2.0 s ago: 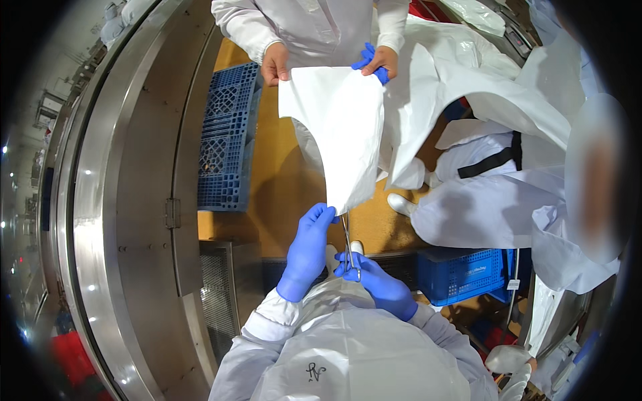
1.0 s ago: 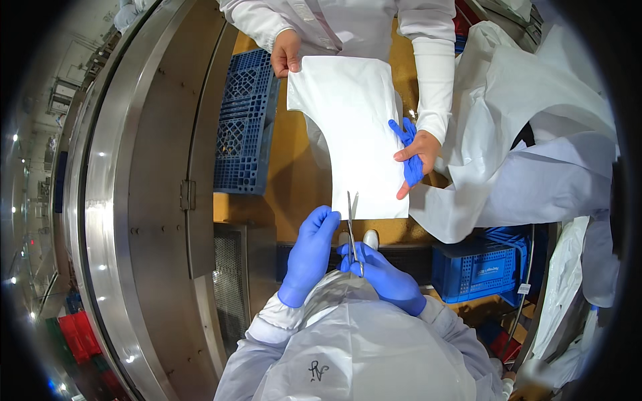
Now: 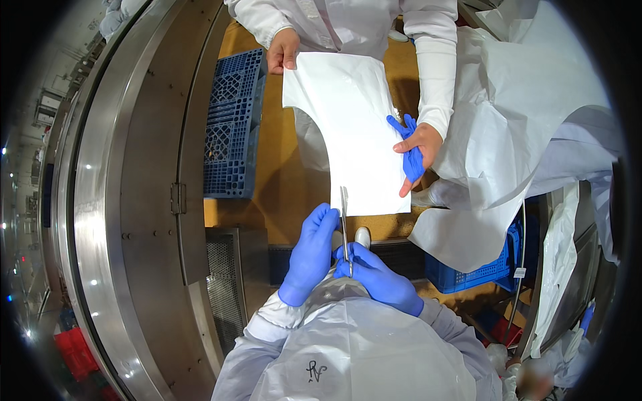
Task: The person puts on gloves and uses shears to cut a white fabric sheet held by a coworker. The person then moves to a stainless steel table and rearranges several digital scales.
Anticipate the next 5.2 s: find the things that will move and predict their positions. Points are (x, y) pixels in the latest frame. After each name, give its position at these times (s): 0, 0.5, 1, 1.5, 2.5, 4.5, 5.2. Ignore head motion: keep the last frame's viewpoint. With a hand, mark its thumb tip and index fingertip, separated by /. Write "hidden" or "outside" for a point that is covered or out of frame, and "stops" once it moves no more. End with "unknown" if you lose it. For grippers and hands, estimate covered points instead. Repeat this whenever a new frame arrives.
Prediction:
metal scissors: (345, 231) (344, 212) (341, 182) (347, 164) (338, 139) (563, 318) (580, 329)
white plastic apron: (353, 122) (351, 123) (354, 114) (355, 104) (356, 106) outside outside
white plastic strip: hidden hidden (335, 185) (339, 173) (335, 162) (545, 301) (538, 298)
left hand: (335, 212)/(334, 227) (334, 214)/(335, 229) (333, 214)/(333, 231) (336, 214)/(338, 228) (332, 218)/(334, 233) (477, 258)/(482, 246) (543, 306)/(537, 305)
right hand: (341, 266)/(333, 258) (349, 246)/(336, 244) (354, 223)/(338, 218) (373, 199)/(357, 198) (359, 179)/(340, 164) (555, 315)/(560, 305) (560, 340)/(564, 335)

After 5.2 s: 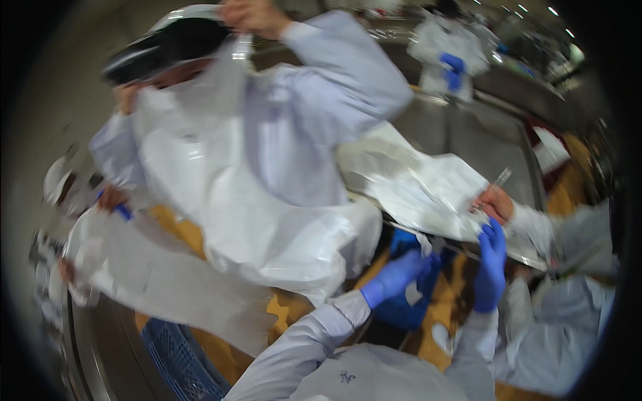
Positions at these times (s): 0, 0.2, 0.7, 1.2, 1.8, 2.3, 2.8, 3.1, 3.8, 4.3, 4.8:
white plastic apron: (236, 206) (236, 206) (236, 206) (236, 206) (236, 206) (236, 206) (236, 206) (236, 206) (251, 250) (234, 282) (234, 284)
white plastic strip: (419, 266) (383, 280) (291, 366) outside (152, 364) (146, 332) (149, 324) (143, 312) hidden hidden hidden
left hand: (429, 262)/(432, 264) (391, 272)/(400, 273) (284, 358)/(300, 351) outside/(206, 398) (143, 364)/(143, 352) (140, 329)/(144, 317) (142, 317)/(151, 307) (145, 312)/(156, 302) (140, 241)/(156, 221) (123, 265)/(123, 234) (131, 291)/(134, 288)
right hand: (486, 233)/(491, 219) (480, 230)/(483, 216) (370, 240)/(359, 210) (212, 392)/(212, 381) (157, 362)/(158, 360) (163, 331)/(158, 323) (160, 285)/(171, 252) (132, 217)/(116, 186) (167, 243)/(154, 222) (131, 269)/(126, 255) (88, 255)/(73, 222)

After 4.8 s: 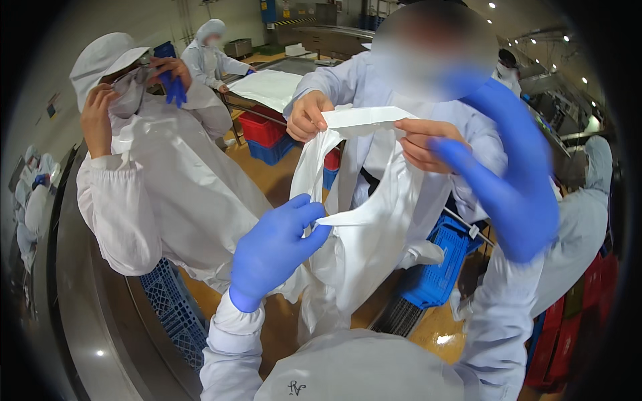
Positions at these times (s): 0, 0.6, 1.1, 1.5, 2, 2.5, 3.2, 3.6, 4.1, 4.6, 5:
white plastic apron: (356, 241) (347, 258) (342, 239) (323, 229) (309, 241) (310, 217) (333, 224) (353, 225) (383, 238) (388, 247) (400, 243)
white plastic strip: hidden hidden hidden hidden hidden (258, 229) (282, 249) hidden hidden hidden hidden
left hand: (326, 226)/(317, 223) (320, 258)/(315, 253) (316, 251)/(309, 246) (291, 230)/(271, 204) (275, 240)/(256, 211) (272, 236)/(267, 227) (289, 255)/(289, 255) (295, 277)/(300, 273) (372, 294)/(374, 273) (402, 303)/(402, 285) (434, 279)/(432, 257)
right hand: (464, 158)/(464, 113) (406, 131)/(391, 117) (388, 109)/(380, 100) (381, 92)/(378, 86) (297, 187)/(282, 175) (303, 153)/(299, 146) (332, 203)/(332, 181) (353, 242)/(355, 224) (406, 256)/(401, 244) (432, 256)/(429, 256) (469, 239)/(461, 237)

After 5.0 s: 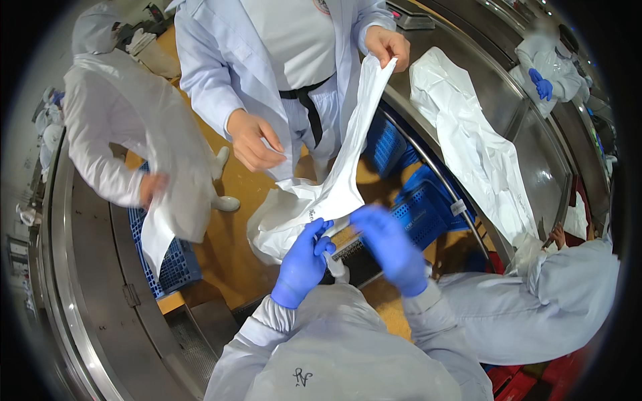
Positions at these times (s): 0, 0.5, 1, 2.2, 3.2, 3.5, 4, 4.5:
white plastic apron: (336, 190) (341, 202) (376, 217) (360, 229) (370, 225) (381, 228) (373, 235) (375, 223)
left hand: (319, 252)/(324, 225) (324, 257)/(328, 237) (313, 223)/(314, 212) (301, 263)/(301, 242) (384, 307)/(383, 302) (387, 309)/(389, 295) (399, 305)/(397, 308) (385, 306)/(386, 300)
right hand: (363, 228)/(352, 219) (378, 86)/(377, 79) (449, 272)/(445, 252) (426, 292)/(413, 286) (423, 296)/(414, 284) (437, 271)/(426, 269) (439, 276)/(433, 279) (435, 288)/(429, 277)

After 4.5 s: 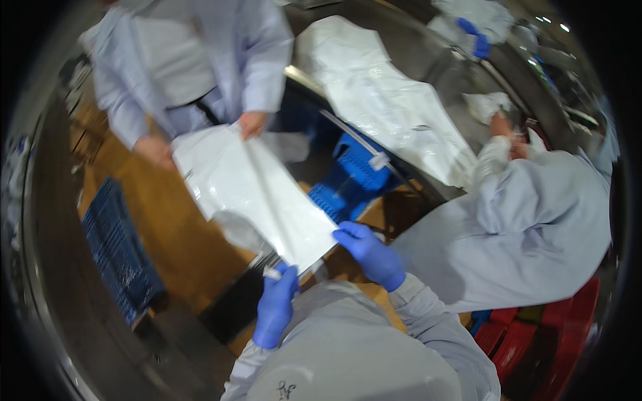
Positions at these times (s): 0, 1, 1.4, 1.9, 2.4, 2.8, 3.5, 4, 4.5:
metal scissors: hidden (436, 169) (317, 290) (305, 280) (307, 277) (326, 270) (302, 199) (296, 217) (277, 232)
white plastic apron: (256, 190) (256, 171) (251, 196) (234, 199) (237, 205) (232, 211) (233, 231) (222, 228) (215, 221)
white plastic strip: (272, 274) (271, 266) (279, 269) (268, 269) (273, 269) (258, 281) (248, 280) (236, 291) (219, 293)
left hand: (291, 274)/(295, 268) (292, 265)/(291, 263) (294, 271)/(304, 265) (295, 280)/(297, 265) (294, 267)/(301, 265) (280, 281)/(282, 272) (276, 301)/(274, 291) (265, 299)/(262, 289) (238, 292)/(240, 283)
right hand: (339, 246)/(331, 235) (431, 179)/(435, 173) (311, 291)/(310, 304) (317, 294)/(319, 276) (321, 301)/(312, 285) (330, 290)/(317, 285) (287, 234)/(283, 216) (283, 252)/(280, 231) (272, 263)/(260, 251)

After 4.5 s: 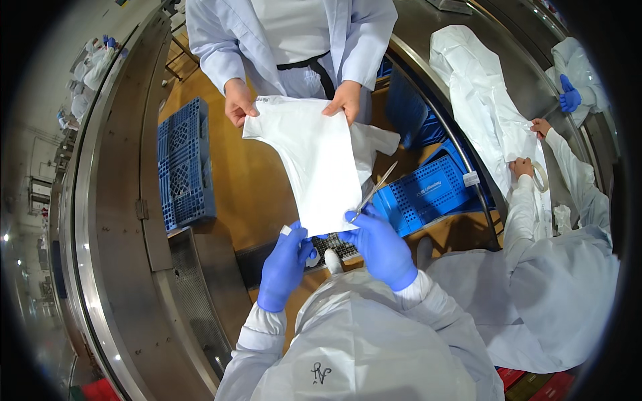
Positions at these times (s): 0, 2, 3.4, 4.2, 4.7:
metal scissors: (372, 194) (340, 237) (340, 218) (323, 167) (296, 132)
white plastic apron: (316, 160) (326, 142) (320, 136) (308, 118) (292, 112)
white plastic strip: (286, 231) (303, 222) (307, 221) (306, 224) (304, 227)
white plastic strip: hidden hidden hidden (319, 184) (307, 179)
left hand: (306, 237)/(311, 229) (324, 215)/(330, 225) (329, 218)/(335, 223) (327, 223)/(332, 229) (325, 224)/(328, 236)
right hand: (356, 221)/(347, 206) (340, 266)/(332, 263) (352, 255)/(341, 251) (341, 190)/(325, 187) (311, 129)/(311, 139)

